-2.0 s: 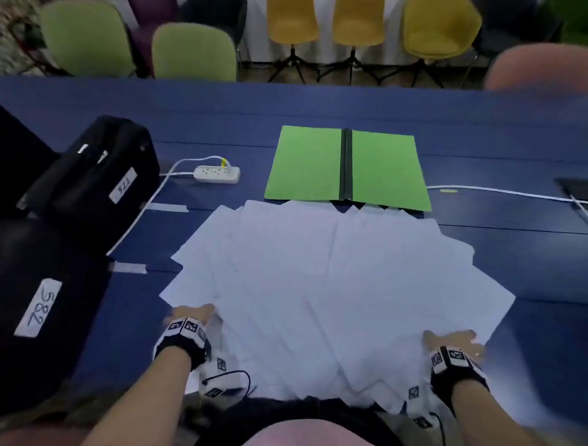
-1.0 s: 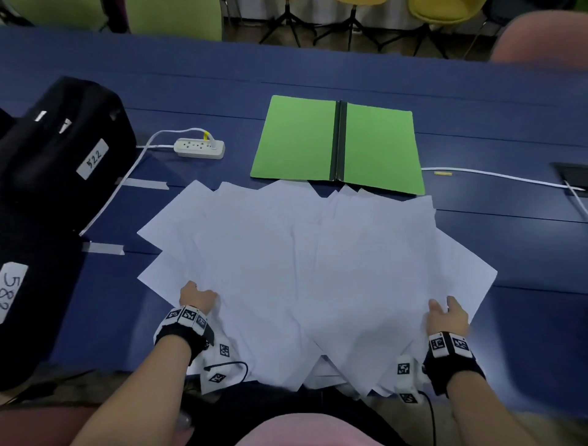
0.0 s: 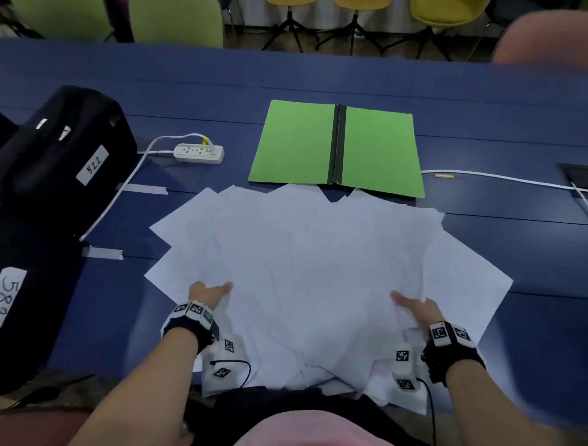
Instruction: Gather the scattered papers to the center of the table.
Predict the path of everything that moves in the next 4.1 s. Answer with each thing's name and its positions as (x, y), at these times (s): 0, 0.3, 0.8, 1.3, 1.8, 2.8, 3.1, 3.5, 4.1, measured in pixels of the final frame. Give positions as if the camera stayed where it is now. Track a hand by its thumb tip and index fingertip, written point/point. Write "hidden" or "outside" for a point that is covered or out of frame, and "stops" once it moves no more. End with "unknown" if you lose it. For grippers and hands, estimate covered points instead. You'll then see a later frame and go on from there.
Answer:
left hand: (229, 283)/(200, 288) (225, 295)/(209, 296) (224, 292)/(199, 291) (238, 266)/(206, 282) (225, 278)/(195, 274) (202, 285)/(188, 290) (205, 285)/(206, 288) (226, 295)/(199, 291) (224, 294)/(198, 289)
right hand: (392, 295)/(411, 302) (406, 302)/(414, 305) (421, 304)/(430, 305) (402, 302)/(412, 305) (375, 302)/(400, 305) (350, 289)/(361, 280) (332, 292)/(325, 290) (395, 300)/(406, 289) (438, 329)/(478, 343)

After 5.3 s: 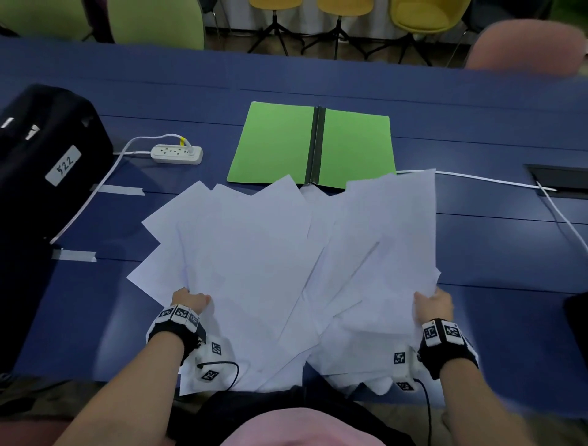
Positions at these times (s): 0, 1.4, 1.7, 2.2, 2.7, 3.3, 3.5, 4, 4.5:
pile of white paper sheets: (299, 280) (273, 268) (269, 278) stops
left hand: (204, 299)/(184, 298) (203, 256)/(206, 271) (209, 276)/(196, 287) (197, 271)/(180, 277) (203, 264)/(186, 273) (211, 277)/(188, 280) (220, 276)/(188, 279) (223, 278)/(188, 282) (215, 288)/(187, 288)
right hand: (420, 298)/(419, 294) (342, 273)/(348, 265) (321, 287)/(346, 285) (336, 275)/(346, 271) (345, 270)/(350, 271) (341, 289)/(337, 281) (339, 265)/(345, 267) (338, 272)/(354, 264) (327, 280)/(334, 271)

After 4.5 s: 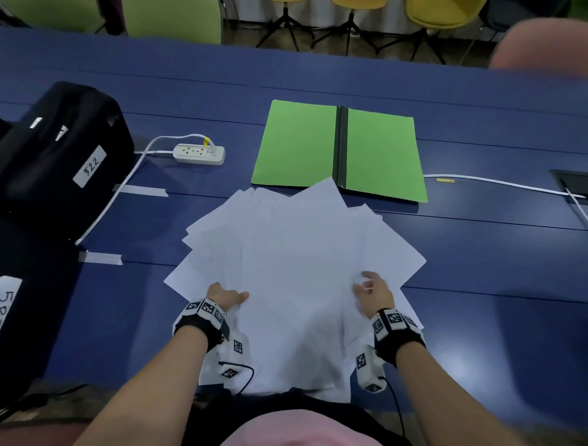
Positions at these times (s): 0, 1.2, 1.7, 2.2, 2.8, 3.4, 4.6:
left hand: (246, 295)/(215, 293) (233, 290)/(224, 293) (243, 294)/(227, 296) (241, 287)/(215, 295) (243, 289)/(229, 301) (241, 272)/(215, 282) (225, 288)/(206, 278)
right hand: (358, 288)/(363, 278) (362, 293)/(353, 289) (390, 290)/(412, 286) (415, 288)/(413, 281) (377, 289)/(386, 289) (371, 281)/(384, 286) (368, 305)/(378, 307)

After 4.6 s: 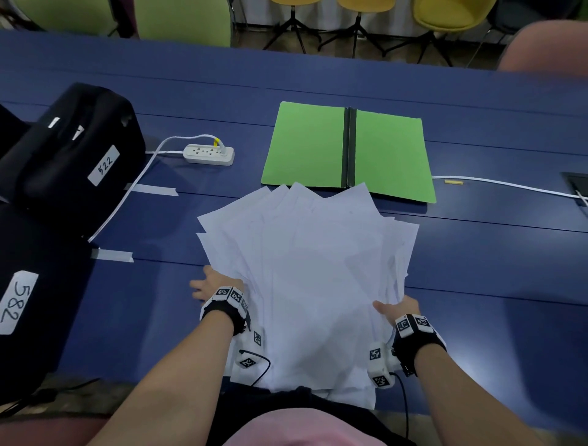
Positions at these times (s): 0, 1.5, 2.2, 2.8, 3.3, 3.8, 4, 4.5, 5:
pile of white paper sheets: (311, 287) (319, 286) (324, 286) (325, 286) (324, 288) (326, 284) (327, 282) (333, 281) (328, 293)
left hand: (234, 286)/(215, 276) (263, 264)/(251, 249) (277, 263)/(244, 270) (281, 290)/(255, 293) (288, 293)/(255, 284) (283, 289)/(255, 289) (288, 298)/(265, 297) (277, 312)/(267, 313) (286, 295)/(271, 288)
right hand: (376, 305)/(386, 307) (383, 296)/(395, 297) (369, 294)/(389, 282) (378, 315)/(382, 302) (367, 318)/(364, 300) (383, 320)/(390, 312) (376, 319)/(384, 316) (381, 319)/(389, 309) (374, 313)/(384, 308)

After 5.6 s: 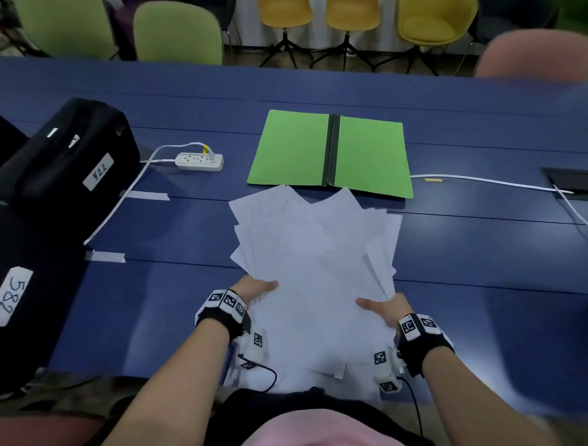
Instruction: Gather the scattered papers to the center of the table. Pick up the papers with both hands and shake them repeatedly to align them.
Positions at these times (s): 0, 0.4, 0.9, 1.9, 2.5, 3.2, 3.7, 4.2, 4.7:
pile of white paper sheets: (314, 287) (311, 289) (311, 262) (320, 117) (316, 147) (323, 170) (317, 173) (318, 172) (319, 180)
left hand: (282, 283)/(263, 287) (276, 291)/(244, 287) (272, 279)/(258, 285) (289, 191)/(263, 198) (284, 197)/(261, 208) (298, 201)/(280, 208) (281, 212)/(276, 196) (282, 190)/(270, 195) (279, 201)/(273, 199)
right hand: (355, 301)/(367, 301) (352, 317)/(368, 313) (365, 302)/(370, 288) (386, 195)/(400, 192) (380, 196)/(390, 190) (383, 210)/(390, 198) (385, 211)/(395, 194) (384, 213)/(394, 194) (380, 218)/(391, 205)

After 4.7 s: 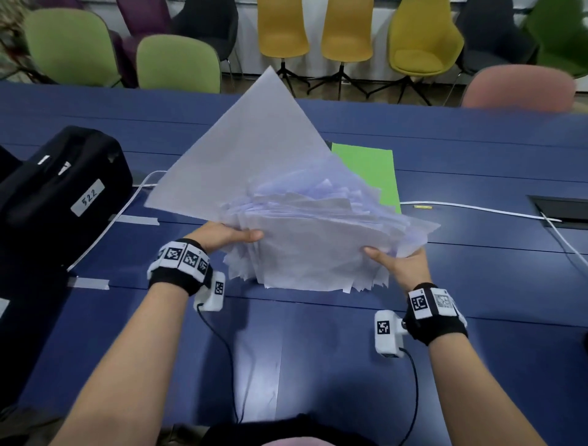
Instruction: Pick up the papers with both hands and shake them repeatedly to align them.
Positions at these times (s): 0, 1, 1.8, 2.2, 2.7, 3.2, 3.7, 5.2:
pile of white paper sheets: (303, 211) (316, 216) (316, 210) (312, 220) (321, 235) (323, 236) (327, 237) (334, 229)
left hand: (263, 232)/(257, 229) (267, 232)/(262, 218) (276, 215)/(273, 203) (273, 232)/(275, 208) (273, 234)/(274, 218) (271, 236)/(278, 216) (277, 228)/(286, 212) (303, 167)/(292, 184)
right hand: (365, 250)/(376, 237) (394, 222)/(381, 234) (356, 254)/(364, 233) (355, 235)/(363, 223) (357, 250)/(363, 230) (358, 253)/(362, 235) (361, 246)/(366, 235) (367, 237)/(376, 217)

